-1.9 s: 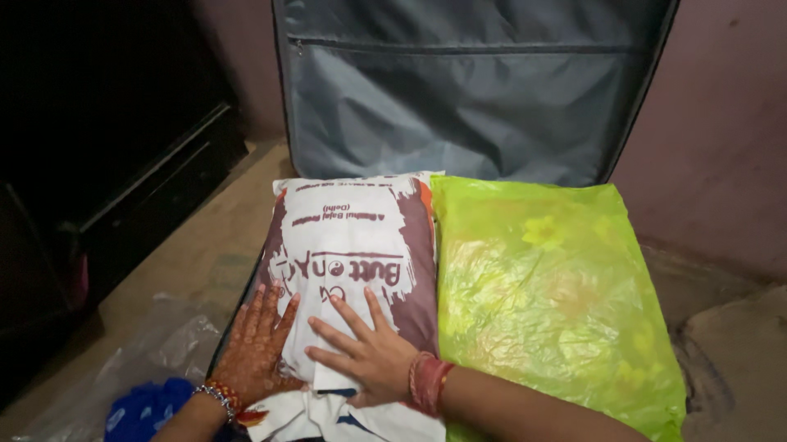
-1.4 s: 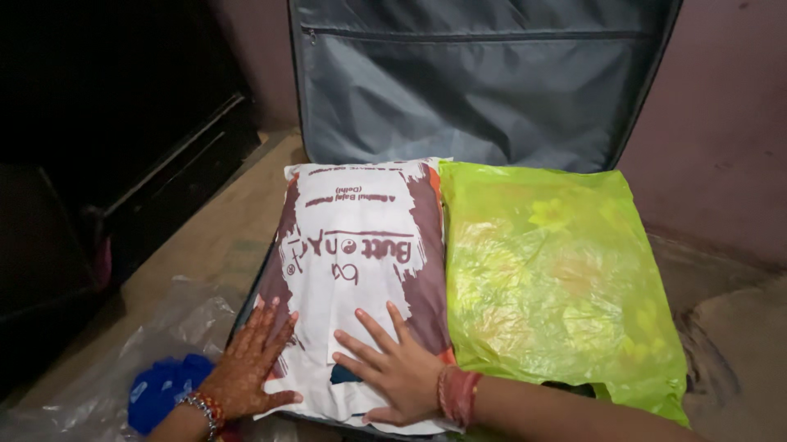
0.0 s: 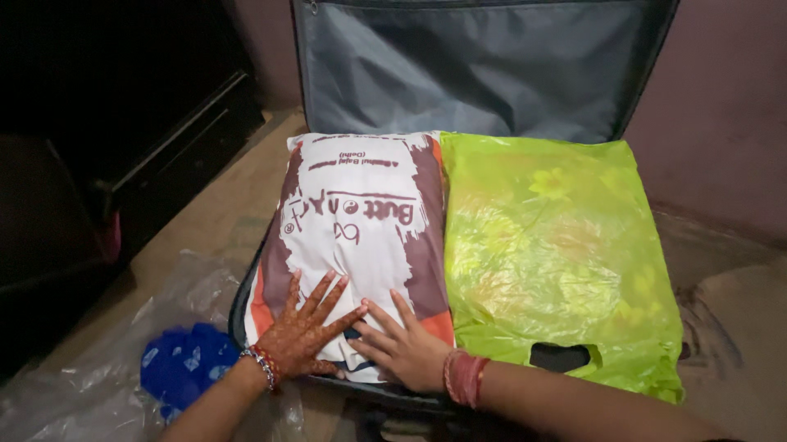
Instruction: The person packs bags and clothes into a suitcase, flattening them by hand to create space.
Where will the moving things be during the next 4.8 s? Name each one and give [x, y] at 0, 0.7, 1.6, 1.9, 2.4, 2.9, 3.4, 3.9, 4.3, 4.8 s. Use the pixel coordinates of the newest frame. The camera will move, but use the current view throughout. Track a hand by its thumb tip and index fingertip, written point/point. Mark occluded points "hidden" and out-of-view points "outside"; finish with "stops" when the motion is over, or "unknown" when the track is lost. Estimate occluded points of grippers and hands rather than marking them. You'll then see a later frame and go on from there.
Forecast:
lime green plastic bag: [553, 258] [553, 258] [553, 258] [543, 274] [539, 267] [533, 254] [529, 248] [528, 250] [535, 269] [549, 263]
left hand: [339, 379]/[368, 305] [415, 272]/[401, 209] [468, 274]/[449, 217] [578, 401]/[590, 317] [557, 379]/[594, 318] [632, 417]/[673, 397] [621, 411]/[620, 399] [631, 418]/[637, 412] [573, 390]/[602, 341] [516, 403]/[564, 338]
right hand: [378, 369]/[349, 337] [401, 295]/[405, 228] [476, 213]/[501, 168] [534, 204]/[572, 169] [536, 202]/[573, 169] [630, 180]/[635, 167] [630, 183]/[631, 181] [615, 194]/[635, 179] [591, 166]/[613, 145] [562, 181]/[586, 155]

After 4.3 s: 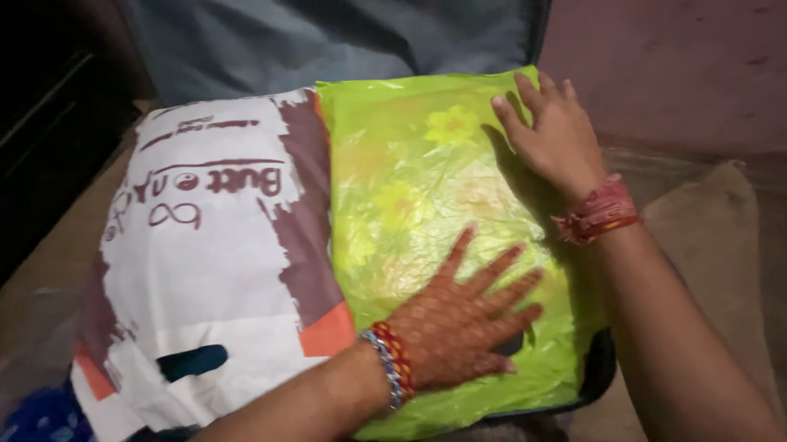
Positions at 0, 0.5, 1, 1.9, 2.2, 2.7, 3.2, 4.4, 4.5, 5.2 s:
lime green plastic bag: [461, 233] [463, 227] [465, 240] [459, 214] stops
white and maroon printed bag: [215, 246] [215, 246] [215, 246] [226, 247] [227, 251] [232, 231] [223, 250] [202, 261] [207, 259] [209, 262]
left hand: [512, 375]/[537, 309] [454, 403]/[495, 317] [331, 210]/[309, 132] [264, 361]/[240, 244] [206, 382]/[247, 294] [194, 298]/[235, 279] [168, 423]/[154, 336] [220, 406]/[224, 318] [227, 404]/[272, 314] [257, 429]/[294, 358]
right hand: [497, 103]/[520, 74] [468, 127]/[492, 91] [380, 161]/[387, 109] [255, 276]/[237, 195] [253, 423]/[201, 321] [258, 346]/[200, 271] [288, 428]/[192, 324] [232, 220]/[259, 133] [226, 219]/[259, 140] [178, 161]/[217, 78]

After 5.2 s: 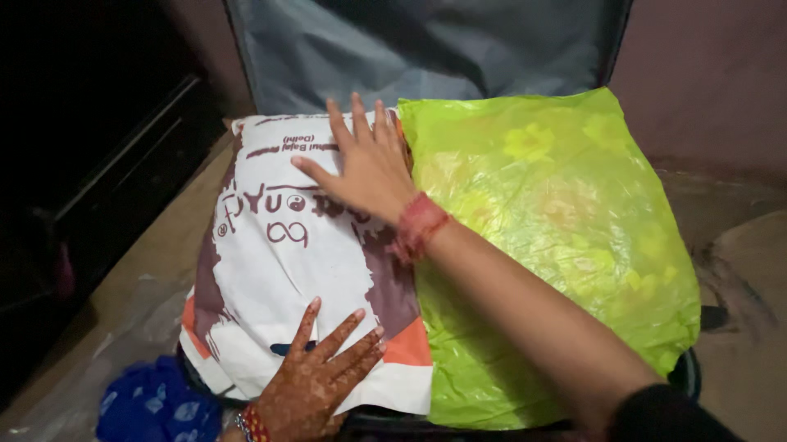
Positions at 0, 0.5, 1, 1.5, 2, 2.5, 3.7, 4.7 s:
white and maroon printed bag: [307, 258] [309, 249] [298, 262] [291, 266] [308, 256] [308, 261] [303, 256] [290, 265]
left hand: [339, 416]/[377, 352] [367, 400]/[395, 365] [388, 393]/[401, 360] [401, 437]/[396, 425] [274, 380]/[269, 318] [278, 377]/[294, 346] [192, 341]/[177, 328] [207, 373]/[198, 361]
right hand: [300, 167]/[335, 100] [294, 223]/[294, 169] [324, 204]/[334, 158] [337, 208]/[345, 161] [320, 220]/[323, 168] [280, 299]/[259, 235] [284, 361]/[247, 341] [392, 386]/[394, 361]

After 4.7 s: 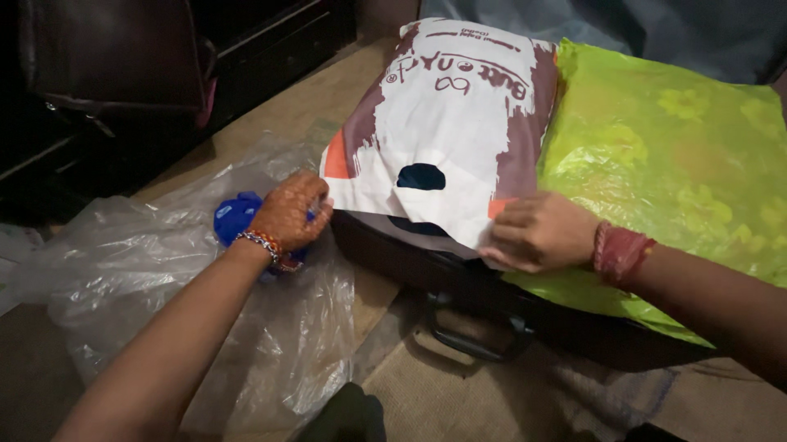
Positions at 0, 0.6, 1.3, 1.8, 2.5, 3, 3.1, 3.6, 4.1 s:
left hand: [329, 204]/[323, 194] [360, 207]/[346, 200] [404, 203]/[405, 164] [442, 247]/[451, 224] [517, 291]/[539, 274] [546, 307]/[544, 290] [552, 313]/[546, 291] [555, 334]/[549, 290] [553, 340]/[528, 294]
right hand: [485, 256]/[489, 242] [496, 262]/[486, 257] [497, 263]/[492, 257] [497, 270]/[494, 260] [557, 299]/[552, 280] [577, 305]/[552, 289] [582, 306]/[555, 290] [602, 312]/[590, 290] [583, 297]/[561, 284]

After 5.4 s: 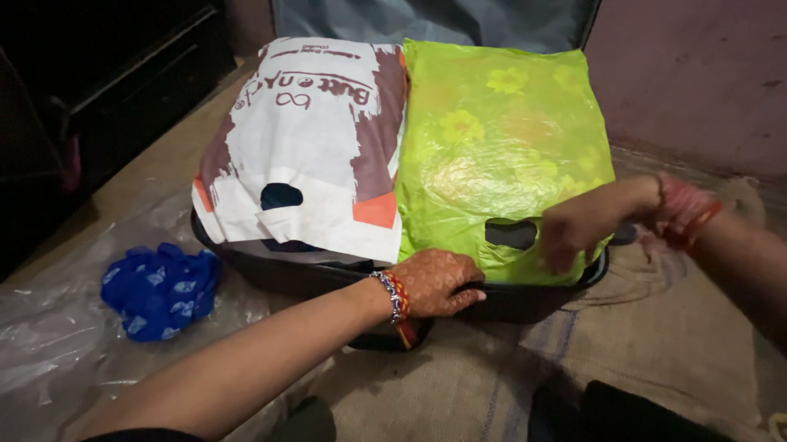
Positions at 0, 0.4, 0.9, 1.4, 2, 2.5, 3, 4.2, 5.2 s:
lime green plastic bag: [504, 153] [502, 154] [497, 159] [507, 155] [505, 169] [503, 185] [500, 183] [456, 190] [464, 197]
left hand: [480, 299]/[475, 284] [481, 285]/[480, 277] [462, 280]/[465, 270] [459, 206]/[462, 168] [484, 112]/[453, 81] [487, 100]/[447, 71] [485, 99]/[449, 69] [406, 79]/[408, 80] [402, 86]/[400, 87]
right hand: [560, 269]/[554, 274] [569, 279]/[556, 279] [557, 279]/[545, 277] [556, 108]/[561, 80] [535, 69]/[560, 51] [531, 65]/[548, 67] [534, 60]/[557, 56] [552, 81]/[584, 55] [550, 85]/[567, 63]

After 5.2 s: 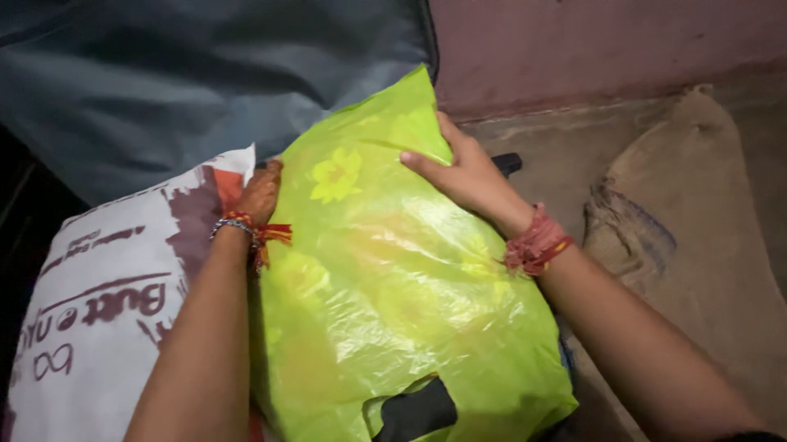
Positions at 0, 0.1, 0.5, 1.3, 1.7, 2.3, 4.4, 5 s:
lime green plastic bag: [400, 270] [402, 272] [399, 269] [396, 260] [398, 253] [390, 270] [754, 329] [754, 329]
left hand: [276, 175]/[277, 173] [276, 174]/[280, 168] [314, 123]/[302, 131] [435, 98]/[422, 109] [402, 135]/[395, 104] [301, 201]/[272, 200] [354, 225]/[330, 187] [314, 211]/[294, 203]
right hand: [404, 157]/[416, 109] [405, 157]/[418, 110] [406, 149]/[422, 111] [405, 172]/[433, 121] [396, 180]/[435, 123] [423, 195]/[435, 163] outside [458, 153]/[461, 162]

